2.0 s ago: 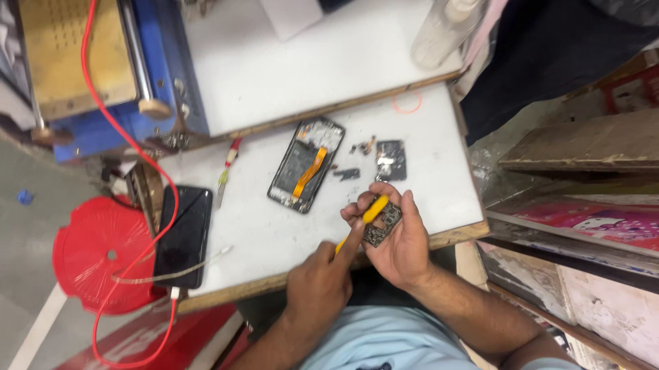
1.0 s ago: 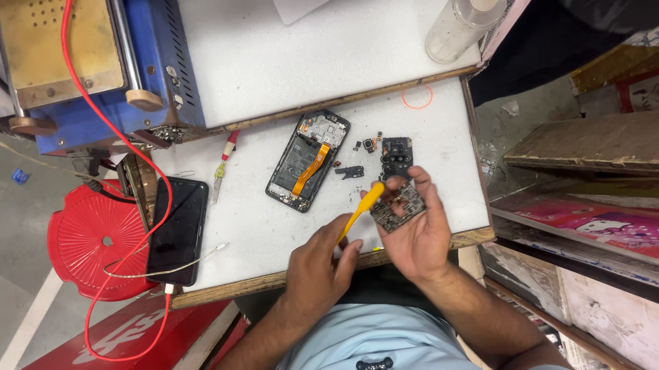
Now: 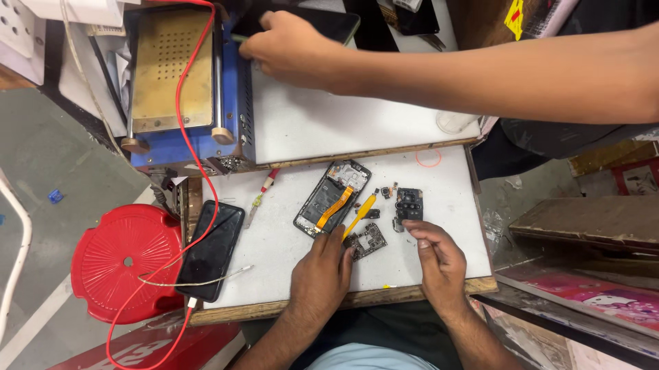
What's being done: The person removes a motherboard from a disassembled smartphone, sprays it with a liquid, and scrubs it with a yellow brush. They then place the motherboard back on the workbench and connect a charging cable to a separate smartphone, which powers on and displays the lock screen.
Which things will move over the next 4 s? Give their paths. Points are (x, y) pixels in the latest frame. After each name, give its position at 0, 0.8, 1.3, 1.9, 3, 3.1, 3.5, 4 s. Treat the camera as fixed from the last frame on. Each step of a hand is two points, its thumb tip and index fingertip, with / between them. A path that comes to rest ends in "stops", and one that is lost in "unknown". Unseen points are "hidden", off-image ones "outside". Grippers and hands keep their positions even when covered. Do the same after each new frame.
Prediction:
yellow brush: (356, 219) (340, 247) stops
green-edged smartphone: (314, 26) (314, 26) (314, 26) (314, 26) (314, 26) (314, 26) (356, 131) (400, 243)
red charging cable: (210, 187) (195, 165) (215, 197) (208, 195) (156, 144) stops
left hand: (348, 252)/(339, 229) (207, 176)/(189, 154) (222, 218)/(200, 205) (218, 215)/(209, 217) (255, 100)/(248, 77) (236, 77)/(222, 72) (204, 75)/(184, 57) (331, 248)/(316, 216)
right hand: (420, 239)/(411, 232) (416, 246)/(406, 241) (416, 246)/(407, 242) (420, 245)/(410, 241) (436, 240)/(426, 238) (437, 240)/(428, 237) (436, 240)/(426, 237) (409, 244)/(390, 229)

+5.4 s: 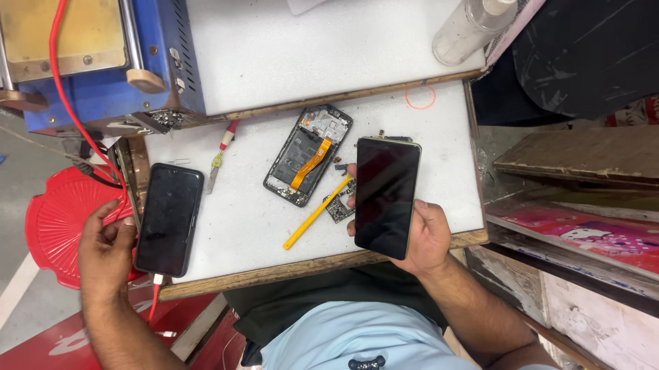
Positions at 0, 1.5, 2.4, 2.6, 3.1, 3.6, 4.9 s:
green-edged smartphone: (386, 197) (357, 215) (313, 224) (296, 248) (291, 245) (302, 233) (348, 207)
red charging cable: (116, 177) (73, 224) (203, 265) (190, 268) (206, 275) (126, 290) (149, 224)
left hand: (132, 221)/(117, 202) (102, 244)/(91, 247) (79, 323)/(72, 322) (148, 291)/(150, 286) (175, 277)/(161, 274) outside/(109, 368) (344, 267)/(350, 267)
right hand: (419, 199)/(369, 163) (410, 197)/(353, 177) (373, 186)/(305, 189) (362, 205)/(296, 207) (344, 207)/(286, 196) (353, 197)/(294, 192) (408, 199)/(340, 176)

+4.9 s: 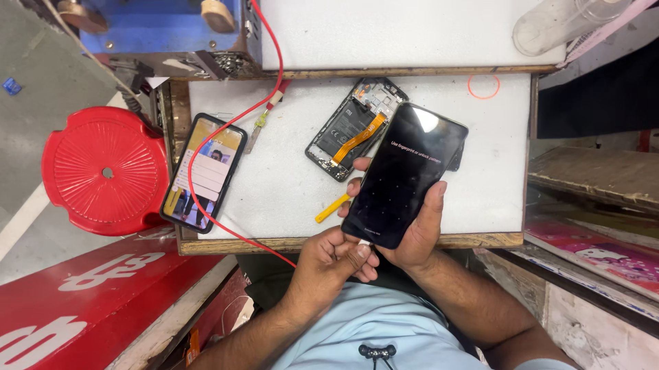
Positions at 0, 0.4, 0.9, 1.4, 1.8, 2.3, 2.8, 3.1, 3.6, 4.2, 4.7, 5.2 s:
green-edged smartphone: (404, 176) (394, 186) (399, 188) (391, 196) (387, 200) (381, 207) (371, 196) (372, 197) (371, 199) (371, 193) (380, 204) (382, 208)
red charging cable: (192, 164) (196, 165) (199, 164) (197, 168) (195, 172) (201, 171) (202, 165) stops
left hand: (366, 246)/(371, 247) (374, 253)/(374, 235) (373, 247)/(376, 226) (372, 238)/(373, 231) (367, 237)/(373, 233) (335, 221)/(372, 215) (331, 213)/(364, 204) (332, 213)/(364, 210) (331, 214)/(360, 206) (331, 209)/(365, 204) (339, 220)/(367, 210) (340, 224)/(369, 217)
right hand: (450, 182)/(378, 151) (451, 186)/(367, 165) (450, 188)/(372, 164) (442, 196)/(362, 174) (437, 200)/(356, 182) (421, 210)/(358, 183) (372, 251)/(397, 174) (380, 249)/(392, 178) (383, 249)/(387, 186) (394, 248)/(393, 182) (411, 206)/(425, 154) (427, 176)/(420, 153)

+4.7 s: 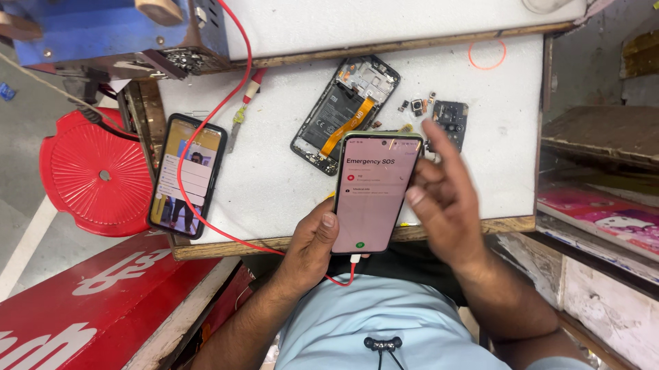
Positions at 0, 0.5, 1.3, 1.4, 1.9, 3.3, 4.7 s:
green-edged smartphone: (375, 193) (377, 197) (370, 201) (372, 202) (368, 203) (372, 210) (366, 210)
left hand: (328, 215)/(363, 199) (330, 219)/(365, 206) (319, 219)/(371, 206) (319, 219)/(373, 207) (315, 218)/(375, 202) (317, 221)/(377, 207) (310, 220)/(375, 206)
right hand: (407, 195)/(420, 135) (423, 161)/(414, 134) (428, 167)/(407, 136) (426, 171)/(408, 137) (407, 204)/(413, 134) (410, 207)/(414, 154) (403, 218)/(411, 148)

